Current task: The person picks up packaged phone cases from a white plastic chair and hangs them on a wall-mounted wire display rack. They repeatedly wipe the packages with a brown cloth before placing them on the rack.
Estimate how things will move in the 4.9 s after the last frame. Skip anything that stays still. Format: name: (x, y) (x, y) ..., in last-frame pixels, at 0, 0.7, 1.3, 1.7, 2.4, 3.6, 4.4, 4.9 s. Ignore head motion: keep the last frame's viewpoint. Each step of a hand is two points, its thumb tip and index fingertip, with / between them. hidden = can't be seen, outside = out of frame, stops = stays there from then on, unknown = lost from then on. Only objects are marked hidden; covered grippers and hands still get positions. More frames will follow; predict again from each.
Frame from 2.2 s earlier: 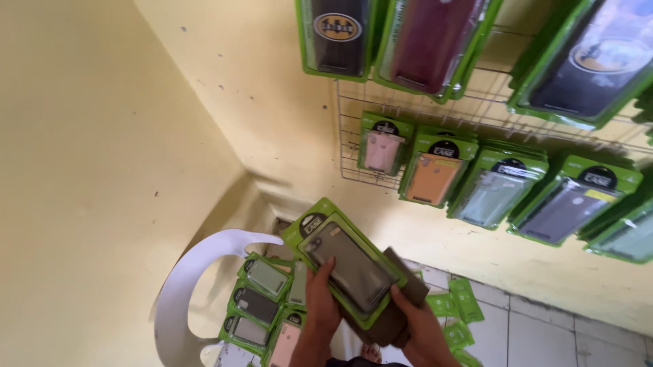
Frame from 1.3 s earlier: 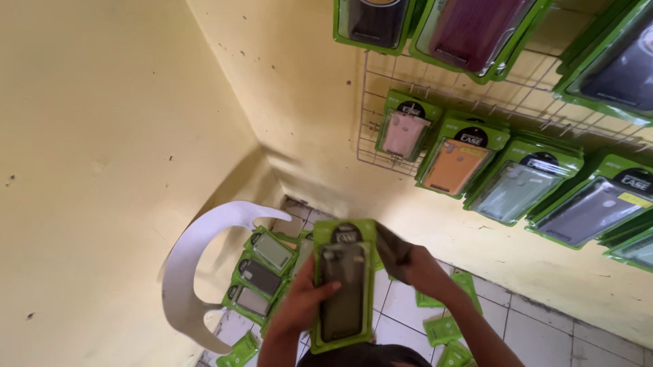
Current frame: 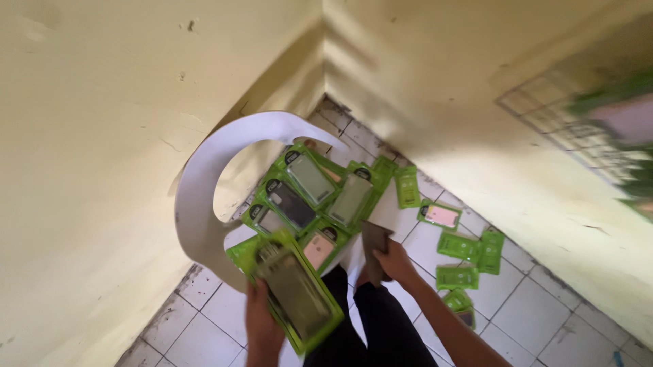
brown cloth: (374, 250) (315, 201) (315, 201) (315, 201) (315, 201) (336, 199) (364, 253) (503, 331)
smoky gray phone case in green package: (294, 293) (306, 299) (552, 227) (621, 174) (632, 147) hidden outside outside
black phone case in green package: (289, 202) (289, 202) (289, 202) (289, 202) (289, 202) (309, 203) (321, 255) (437, 265)
left hand: (259, 280)/(263, 264) (285, 287)/(279, 271) (622, 226)/(634, 191) outside outside (318, 229)/(305, 222) (313, 266)/(300, 250) (394, 306)/(395, 278)
right hand: (374, 251)/(379, 245) (342, 217)/(344, 209) outside outside (591, 245)/(645, 211) (334, 222)/(343, 211) (375, 270)/(380, 273) (470, 362)/(514, 340)

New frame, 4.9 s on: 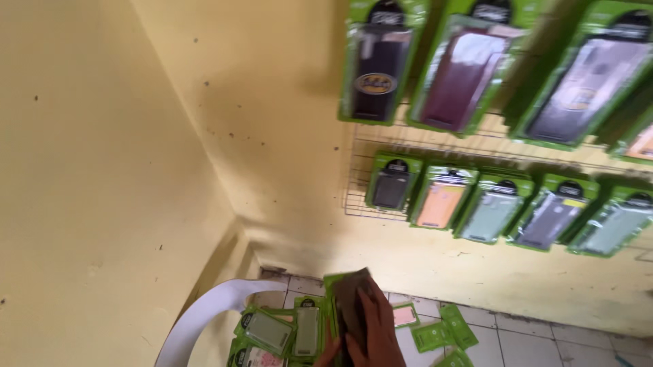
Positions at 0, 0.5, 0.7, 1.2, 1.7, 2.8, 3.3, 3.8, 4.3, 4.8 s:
brown cloth: (352, 301) (398, 340) (495, 347) outside (440, 345) (279, 325) (260, 334) (266, 329) (289, 306) hidden
black phone case in green package: (336, 306) (357, 296) (373, 323) (359, 293) (354, 321) outside outside outside (368, 282) (381, 206)
left hand: (319, 351)/(318, 335) (357, 330)/(362, 314) (367, 331)/(375, 315) (356, 329)/(374, 312) (350, 336)/(342, 314) outside outside outside (363, 282)/(343, 249) (377, 199)/(379, 168)
right hand: (354, 336)/(362, 303) (390, 360)/(386, 331) (455, 342)/(456, 308) outside/(405, 351) (427, 347)/(424, 337) (300, 341)/(304, 341) (278, 355)/(277, 352) (292, 336)/(293, 335) (372, 269)/(371, 271) (392, 200)/(401, 169)

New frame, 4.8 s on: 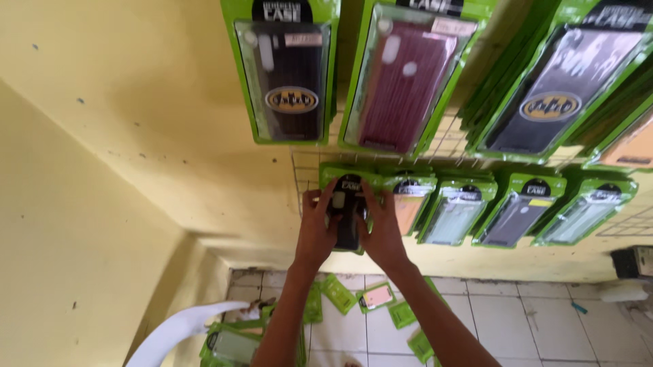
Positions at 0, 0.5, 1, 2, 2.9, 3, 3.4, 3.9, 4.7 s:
black phone case in green package: (347, 212) (345, 205) (360, 205) stops
pale green phone case in green package: (235, 347) (235, 347) (235, 347) (235, 347) (244, 358) (246, 361) outside outside outside
left hand: (337, 218)/(334, 179) (332, 213)/(328, 178) (333, 237)/(315, 200) outside (267, 353)/outside (265, 355)/outside outside outside outside
right hand: (358, 218)/(364, 178) (344, 240)/(358, 199) (351, 302)/(363, 265) outside outside outside outside outside outside

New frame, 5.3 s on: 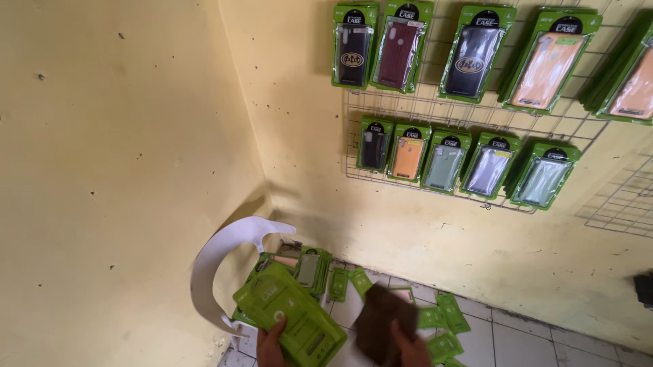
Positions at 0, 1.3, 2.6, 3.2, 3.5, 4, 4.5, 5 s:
brown cloth: (385, 324) (364, 319) (285, 284) (282, 274) (282, 274) (282, 274) hidden hidden
pale green phone case in green package: (291, 318) (320, 312) (272, 289) (276, 272) (303, 254) (356, 191) (364, 150) (368, 145)
left hand: (284, 318)/(281, 306) (297, 313)/(301, 304) (262, 283)/(263, 288) (266, 266)/(268, 269) (297, 251)/(299, 251) (350, 186)/(345, 173) (356, 142)/(356, 128) (360, 140)/(359, 127)
right hand: (393, 321)/(387, 314) (354, 327)/(355, 321) (292, 285)/(296, 282) (293, 259)/(292, 262) (309, 241)/(317, 232) (362, 191)/(368, 174) (371, 151)/(374, 132) (369, 150)/(376, 130)

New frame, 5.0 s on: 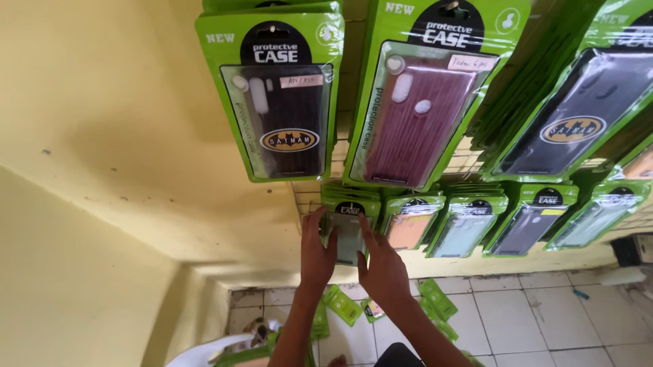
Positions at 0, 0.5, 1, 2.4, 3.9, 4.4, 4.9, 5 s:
pale green phone case in green package: (348, 232) (351, 226) (366, 231) stops
left hand: (333, 231)/(323, 208) (335, 234)/(313, 215) (321, 284)/(309, 273) outside outside outside outside outside
right hand: (359, 255)/(364, 213) (354, 267)/(364, 223) (358, 314)/(362, 271) outside outside outside outside outside

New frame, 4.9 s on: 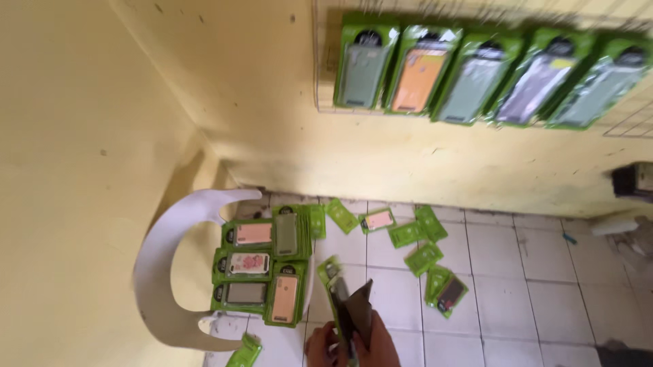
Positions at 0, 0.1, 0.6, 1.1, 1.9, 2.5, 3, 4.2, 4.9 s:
brown cloth: (356, 311) (362, 325) outside outside outside outside outside (278, 272) hidden
dark translucent phone case in green package: (338, 298) (340, 312) outside outside outside outside outside (253, 327) (250, 265)
left hand: (338, 342)/(329, 321) (354, 353)/(340, 327) outside/(386, 362) outside outside outside/(394, 362) outside (241, 329)/(234, 325) (245, 267)/(245, 264)
right hand: (357, 335)/(366, 311) (369, 351)/(365, 326) outside/(432, 365) outside outside outside outside (271, 279)/(274, 259) (283, 235)/(282, 232)

